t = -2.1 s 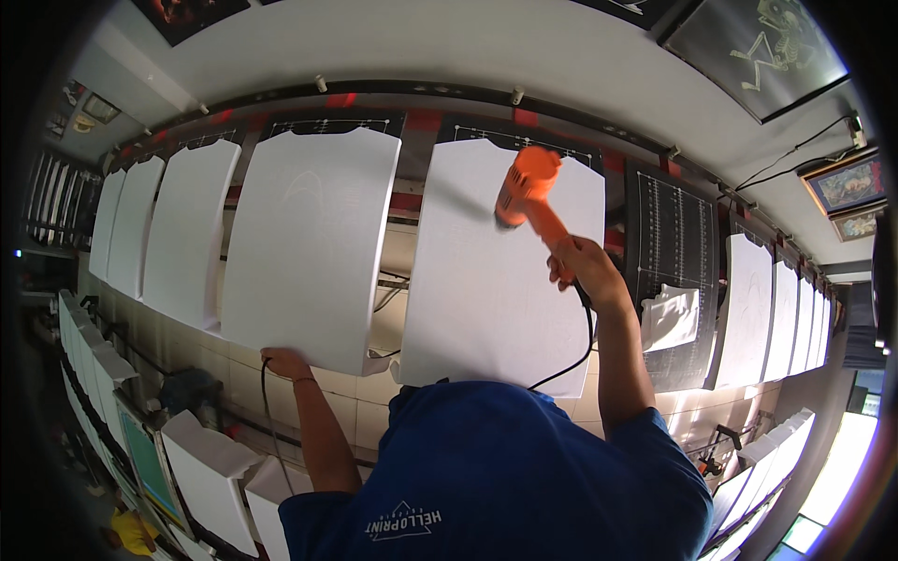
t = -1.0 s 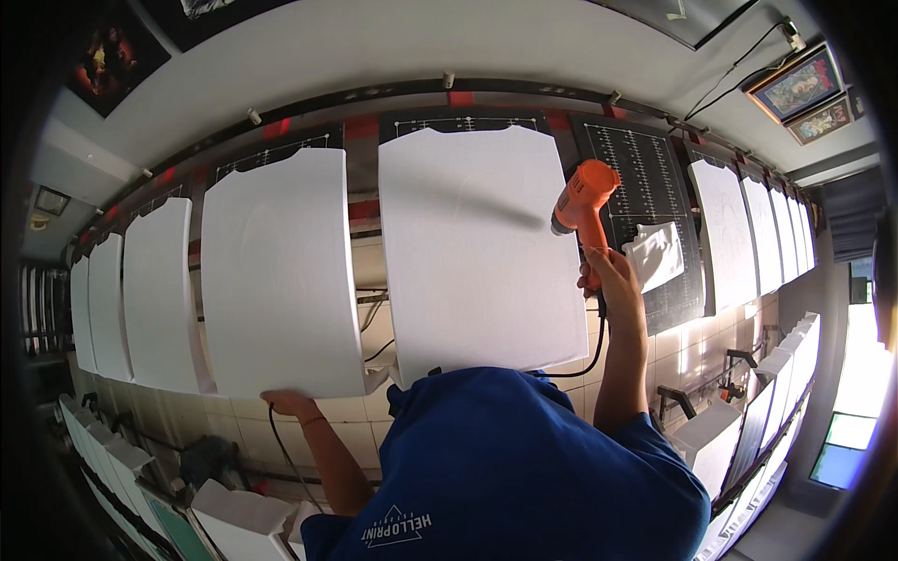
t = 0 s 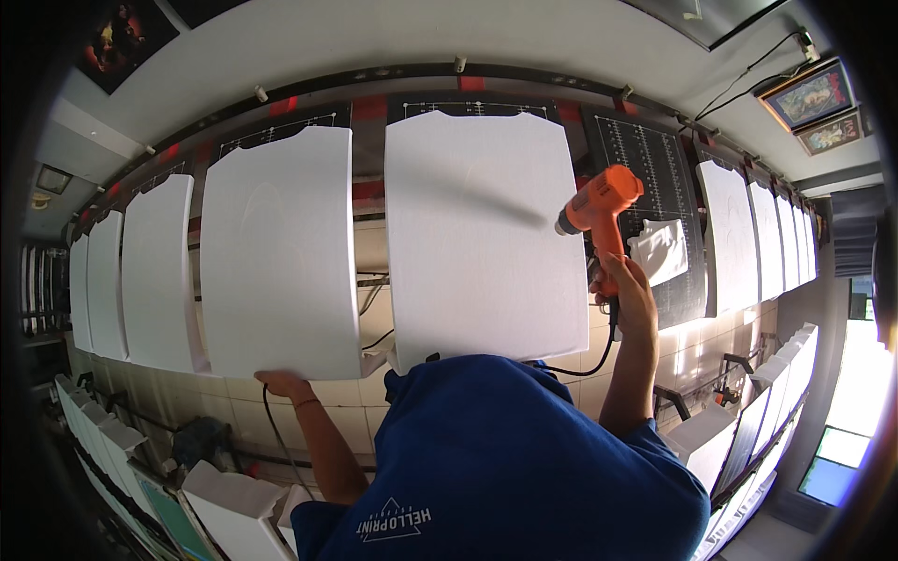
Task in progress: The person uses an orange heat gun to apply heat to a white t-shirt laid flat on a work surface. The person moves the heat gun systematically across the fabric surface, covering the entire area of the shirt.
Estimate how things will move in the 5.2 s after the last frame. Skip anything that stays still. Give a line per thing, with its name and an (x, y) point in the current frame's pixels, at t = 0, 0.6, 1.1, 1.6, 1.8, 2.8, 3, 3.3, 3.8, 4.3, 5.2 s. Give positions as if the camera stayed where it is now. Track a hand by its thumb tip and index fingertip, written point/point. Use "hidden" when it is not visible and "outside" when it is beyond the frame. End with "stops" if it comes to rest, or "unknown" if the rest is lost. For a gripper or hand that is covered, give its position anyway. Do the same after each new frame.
orange heat gun with black cord: (600, 212) (495, 215) (543, 218) (533, 229) (606, 237) (610, 262) (549, 256) (454, 276) (601, 277) (487, 285) (586, 304)
left hand: (255, 371)/(270, 361) (255, 371)/(267, 362) (254, 371)/(268, 361) (254, 370)/(270, 366) (253, 368)/(267, 360) (237, 380)/(248, 371) (224, 373)/(237, 371) (197, 369)/(204, 366) (203, 345)/(206, 343) stops
right hand: (606, 253)/(595, 260) (527, 271)/(519, 279) (560, 275)/(549, 282) (562, 284)/(552, 292) (610, 285)/(600, 292) (610, 305)/(599, 306) (559, 311)/(547, 316) (490, 333)/(482, 337) (598, 324)/(587, 324) (520, 347)/(510, 350) (598, 357)/(586, 357)

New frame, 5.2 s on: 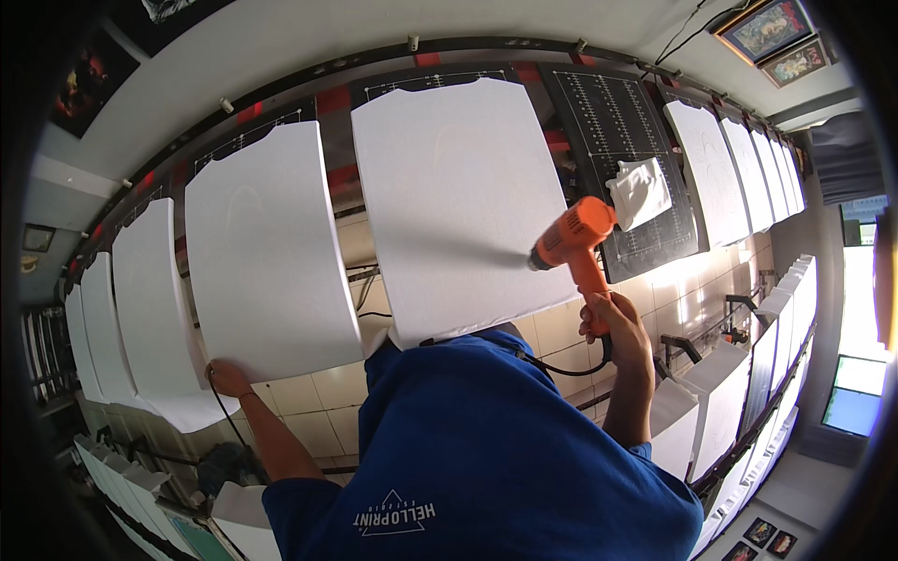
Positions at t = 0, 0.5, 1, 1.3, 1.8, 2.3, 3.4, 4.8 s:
orange heat gun with black cord: (574, 243) (540, 243) (535, 234) (500, 255) (458, 271) (439, 233) (165, 193) (182, 213)
left hand: (213, 358)/(214, 361) (215, 358)/(218, 360) (217, 359)/(222, 364) (213, 356)/(216, 358) (212, 406)/(218, 396) (191, 414)/(199, 408) (162, 387)/(183, 381) (165, 388)/(186, 384)
right hand: (596, 292)/(585, 296) (574, 295)/(568, 307) (555, 296)/(548, 303) (538, 310)/(529, 310) (499, 329)/(493, 332) (468, 292)/(464, 297) (175, 214)/(187, 220) (192, 233)/(208, 241)

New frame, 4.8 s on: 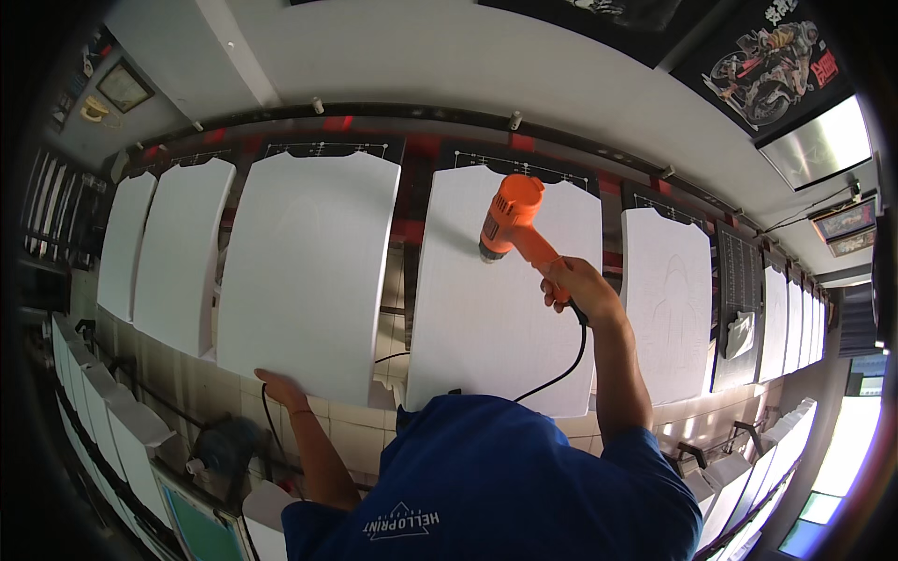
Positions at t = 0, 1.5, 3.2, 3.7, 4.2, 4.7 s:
orange heat gun with black cord: (515, 224) (548, 201) (588, 228) (608, 247) (613, 269) (607, 284)
right hand: (542, 261)/(541, 274) (563, 242)/(556, 253) (604, 270)/(595, 276) (607, 290)/(601, 298) (604, 313)/(599, 321) (601, 329)/(596, 338)

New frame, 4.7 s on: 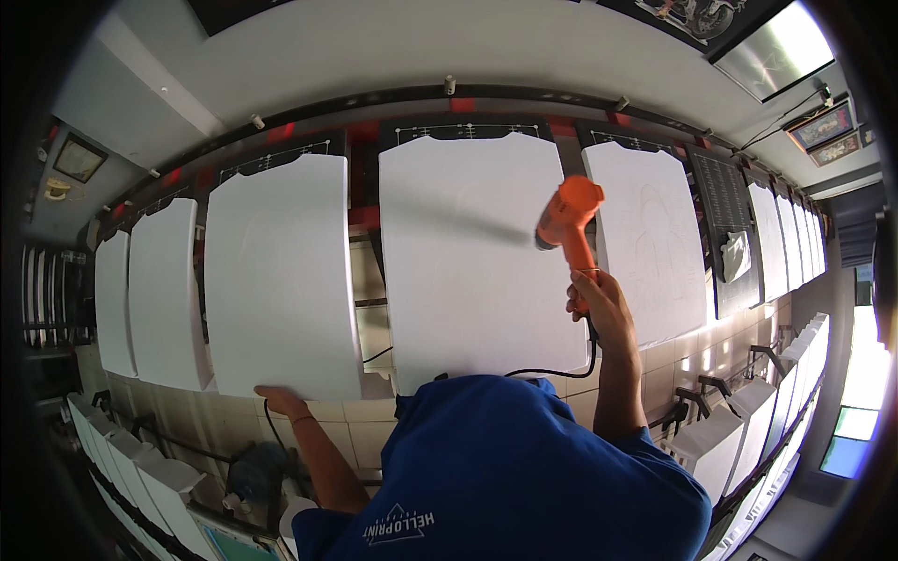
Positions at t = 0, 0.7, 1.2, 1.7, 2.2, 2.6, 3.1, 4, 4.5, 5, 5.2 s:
orange heat gun with black cord: (570, 223) (499, 230) (503, 238) (547, 246) (460, 259) (555, 259) (448, 281) (469, 291) (585, 290) (451, 310) (441, 317)
left hand: (255, 387)/(276, 389) (248, 389)/(272, 389) (213, 382)/(227, 380) (214, 376)/(218, 377) (215, 374)/(222, 374) (220, 371)/(222, 375) (226, 372)/(219, 384) (243, 379)/(264, 381) stops
right hand: (573, 272)/(571, 282) (524, 281)/(518, 289) (519, 293)/(510, 294) (559, 297)/(553, 303) (486, 316)/(480, 318) (562, 310)/(556, 306) (480, 338)/(477, 342) (498, 347)/(494, 352) (595, 338)/(586, 339) (489, 362)/(486, 367) (474, 375)/(477, 379)

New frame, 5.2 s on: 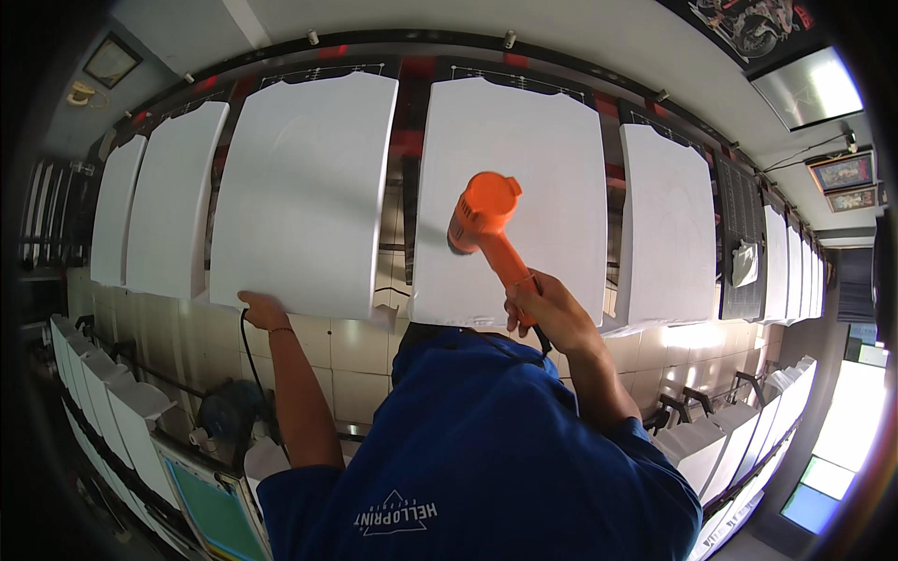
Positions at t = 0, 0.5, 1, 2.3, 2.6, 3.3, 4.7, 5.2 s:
orange heat gun with black cord: (485, 223) (508, 238) (536, 250) (606, 232) (607, 258) (629, 268) (339, 189) (259, 72)
left hand: (239, 291)/(263, 299) (240, 291)/(262, 299) (240, 291)/(263, 297) (223, 290)/(231, 299) (208, 279)/(203, 288) (208, 274)/(211, 282) (148, 311)/(158, 315) (153, 283)/(173, 291)
right hand: (511, 288)/(509, 299) (541, 298)/(538, 305) (573, 300)/(569, 308) (610, 290)/(600, 299) (619, 316)/(610, 323) (624, 319)/(614, 322) (342, 252)/(344, 255) (251, 112)/(270, 127)

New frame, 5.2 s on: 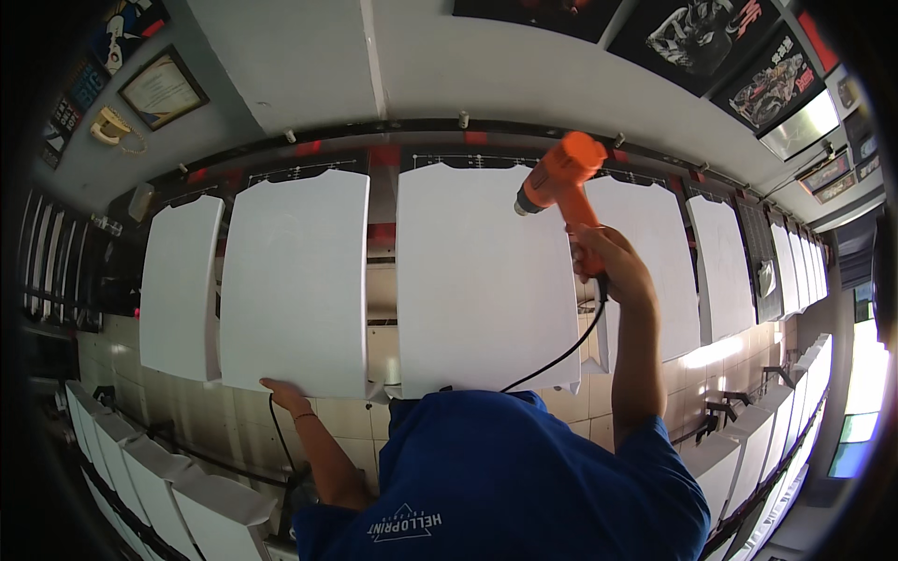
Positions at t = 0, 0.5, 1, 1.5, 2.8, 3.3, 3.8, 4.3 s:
orange heat gun with black cord: (564, 182) (483, 175) (457, 176) (465, 206) (432, 221) (478, 198) (496, 174) (516, 190)
left hand: (261, 378)/(282, 384) (263, 381)/(291, 384) (262, 383)/(290, 385) (262, 382)/(289, 384) (263, 382)/(292, 385) (260, 383)/(285, 387) (258, 380)/(280, 386) (251, 379)/(261, 373)
right hand: (584, 226)/(571, 236) (501, 205)/(497, 214) (484, 204)/(485, 215) (500, 230)/(507, 243) (469, 250)/(474, 259) (508, 231)/(509, 242) (516, 208)/(512, 218) (539, 224)/(538, 239)

